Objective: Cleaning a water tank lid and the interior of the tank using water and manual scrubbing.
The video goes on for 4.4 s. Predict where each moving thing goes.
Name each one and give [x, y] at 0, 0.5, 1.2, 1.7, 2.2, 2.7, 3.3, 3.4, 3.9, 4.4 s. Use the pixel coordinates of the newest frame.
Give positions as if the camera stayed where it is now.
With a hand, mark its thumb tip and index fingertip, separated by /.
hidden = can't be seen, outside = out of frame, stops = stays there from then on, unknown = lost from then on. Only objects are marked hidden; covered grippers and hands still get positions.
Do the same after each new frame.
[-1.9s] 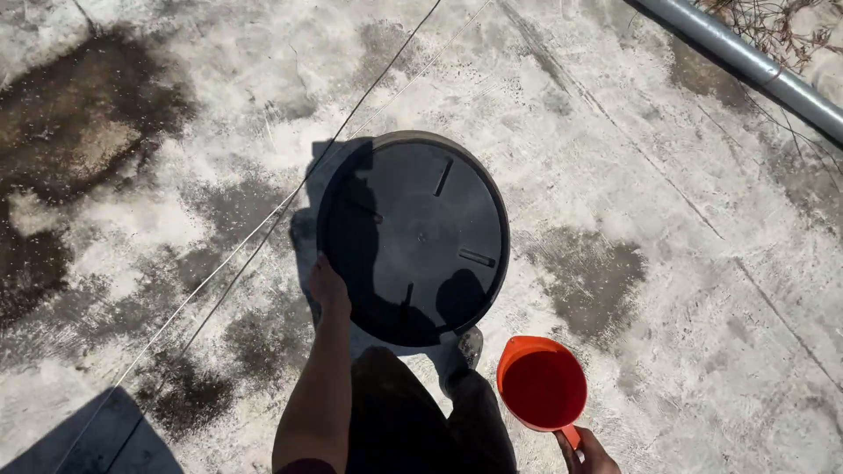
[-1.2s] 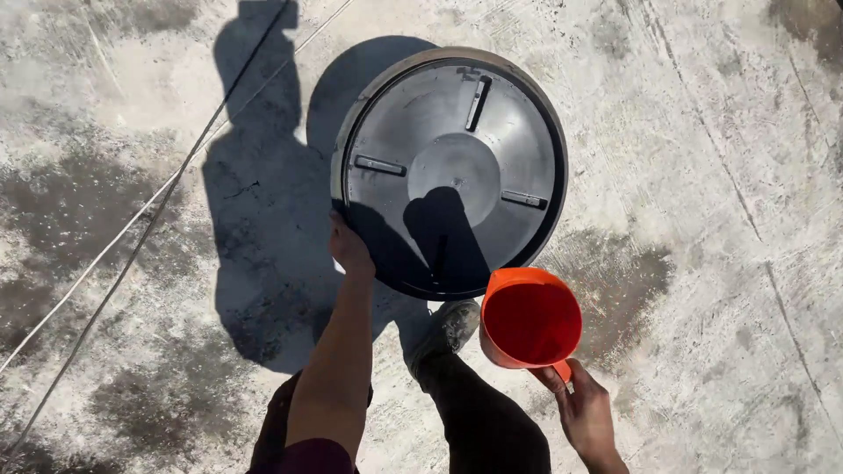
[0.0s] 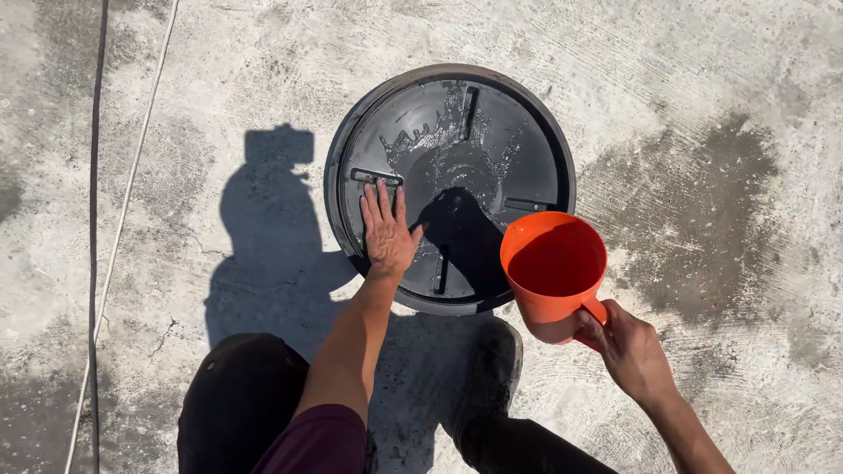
round black tank lid: [452, 188] [449, 188] [460, 196] [447, 185] [466, 213] [463, 231] [463, 215] [461, 221] [455, 208] [446, 219]
orange plastic pitcher: [553, 273] [579, 284] [561, 282] [568, 285] [551, 275] [549, 287] [563, 283] [560, 287] [562, 276] [550, 257]
left hand: [429, 227]/[406, 189] [418, 174]/[400, 135] [452, 223]/[436, 186] [494, 203]/[500, 164] [484, 266]/[482, 224] [416, 213]/[385, 186] [501, 217]/[501, 185] [520, 244]/[535, 219] [442, 188]/[421, 154] [482, 176]/[491, 141]
right hand: [581, 319]/[603, 333] [606, 334]/[613, 340] [594, 327]/[605, 343] [599, 341]/[604, 345] [589, 331]/[593, 332] [590, 327]/[588, 307] [596, 327]/[606, 338] [594, 327]/[600, 336] [597, 322]/[595, 313] [586, 291]/[589, 288]

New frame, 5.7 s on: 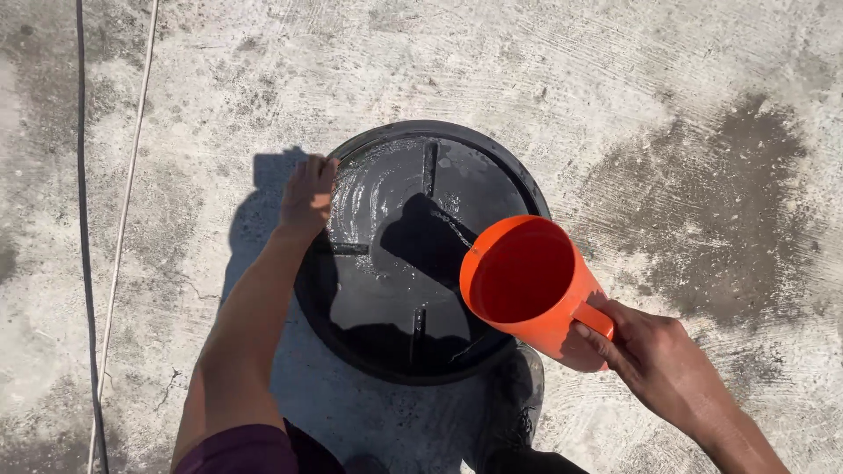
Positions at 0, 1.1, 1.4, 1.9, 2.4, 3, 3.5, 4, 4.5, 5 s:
round black tank lid: [424, 252] [417, 238] [431, 236] [426, 226] [406, 223] [407, 214] [404, 243] [395, 245] [348, 259] [332, 257]
orange plastic pitcher: [531, 288] [619, 300] [633, 296] [600, 307] [572, 293] [579, 299] [566, 294] [541, 314] [532, 306] [515, 307]
left hand: [338, 190]/[341, 167] [514, 208]/[498, 170] [559, 278]/[545, 235] [324, 335]/[354, 313] [386, 185]/[351, 154] [372, 187]/[367, 144] [318, 383]/[329, 337] [297, 203]/[311, 170] [331, 409]/[335, 373] [181, 273]/[207, 248]
right hand: [587, 338]/[587, 315] [663, 350]/[674, 365] [680, 337]/[692, 357] [646, 355]/[652, 355] [621, 349]/[632, 356] [629, 360]/[639, 361] [615, 351]/[619, 346] [595, 362]/[601, 364] [587, 358]/[588, 350] [571, 351]/[575, 350]

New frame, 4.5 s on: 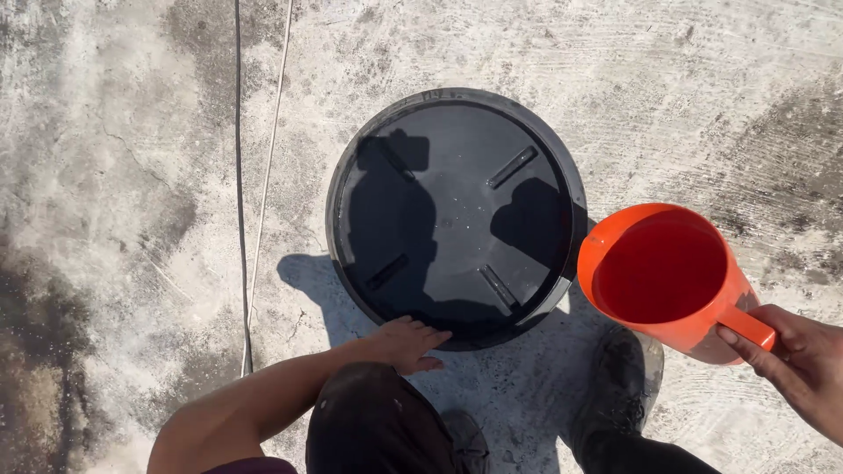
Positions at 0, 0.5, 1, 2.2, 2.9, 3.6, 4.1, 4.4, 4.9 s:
round black tank lid: [456, 219] [440, 216] [433, 218] [423, 220] [447, 221] [461, 230] [469, 233] [452, 204] [517, 159]
orange plastic pitcher: [665, 279] [641, 281] [629, 286] [661, 281] [661, 278] [671, 280] [663, 286] [692, 270] [841, 215]
left hand: [433, 358]/[437, 326] [313, 221]/[333, 201] [398, 295]/[386, 258] [440, 238]/[424, 202] [438, 278]/[436, 241] [534, 298]/[551, 270] [355, 259]/[359, 269] [333, 208]/[344, 208] [461, 48]/[447, 86]
right hand: [736, 345]/[737, 336] [711, 336]/[717, 336] [708, 350]/[702, 328] [729, 352]/[734, 349] [735, 349]/[732, 337] [746, 343]/[741, 339] [731, 338]/[740, 342] [761, 332]/[764, 325] outside

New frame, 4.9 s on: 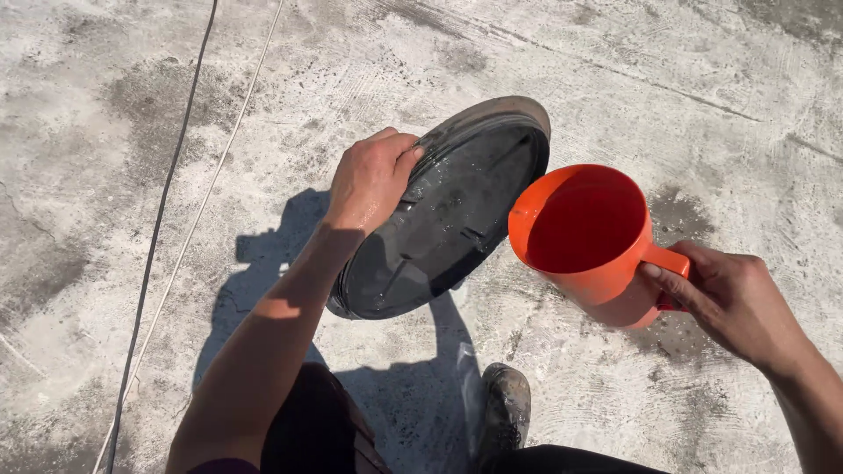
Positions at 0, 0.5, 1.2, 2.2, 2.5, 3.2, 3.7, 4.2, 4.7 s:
round black tank lid: [441, 211] [449, 222] [439, 230] [438, 228] [436, 228] [428, 230] [415, 230] [426, 246] [420, 240]
orange plastic pitcher: [586, 241] [613, 186] [589, 165] [571, 168] [567, 176] [563, 180] [557, 150] [533, 145] [557, 143]
left hand: [414, 147]/[402, 167] [488, 144]/[441, 163] [458, 124]/[430, 138] [399, 175]/[407, 178] [417, 164]/[393, 185] [399, 152]/[398, 151] [391, 149]/[389, 140] [383, 163]/[388, 156] [385, 159]/[363, 172]
right hand: [650, 275]/[666, 290] [667, 173]/[714, 193] [628, 128]/[672, 149] [601, 126]/[633, 144] [599, 140]/[641, 161] [588, 142]/[610, 154] [575, 116]/[603, 122] [545, 111]/[577, 117] [578, 110]/[615, 118]

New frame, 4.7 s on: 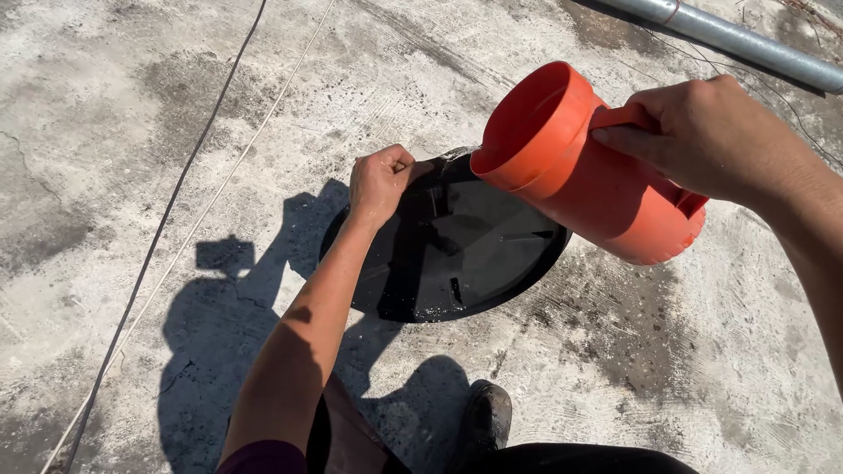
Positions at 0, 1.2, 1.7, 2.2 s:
round black tank lid: [445, 238] [428, 244] [447, 244] [472, 241]
orange plastic pitcher: [585, 163] [620, 244] [628, 238] [621, 213]
left hand: [426, 164]/[403, 172] [451, 160]/[424, 165] [477, 171]/[440, 175] [452, 199]/[460, 189]
right hand: [607, 138]/[631, 150] [674, 254]/[680, 272] [679, 243]/[699, 265] [649, 190]/[669, 208]

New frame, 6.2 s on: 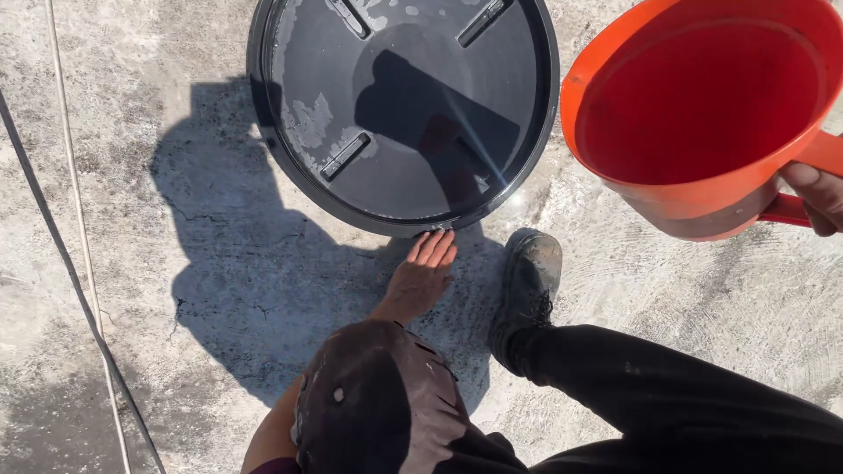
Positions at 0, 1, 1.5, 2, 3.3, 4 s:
round black tank lid: [404, 90] [406, 94] [399, 92] [393, 90] [388, 99] [397, 95]
orange plastic pitcher: hidden [614, 153] [602, 162] [582, 169] [558, 185] [577, 188]
left hand: [449, 273]/[450, 236] [429, 273]/[393, 236] [336, 235]/[306, 198] [404, 279]/[395, 241] [302, 230]/[277, 196] [296, 185]/[276, 155]

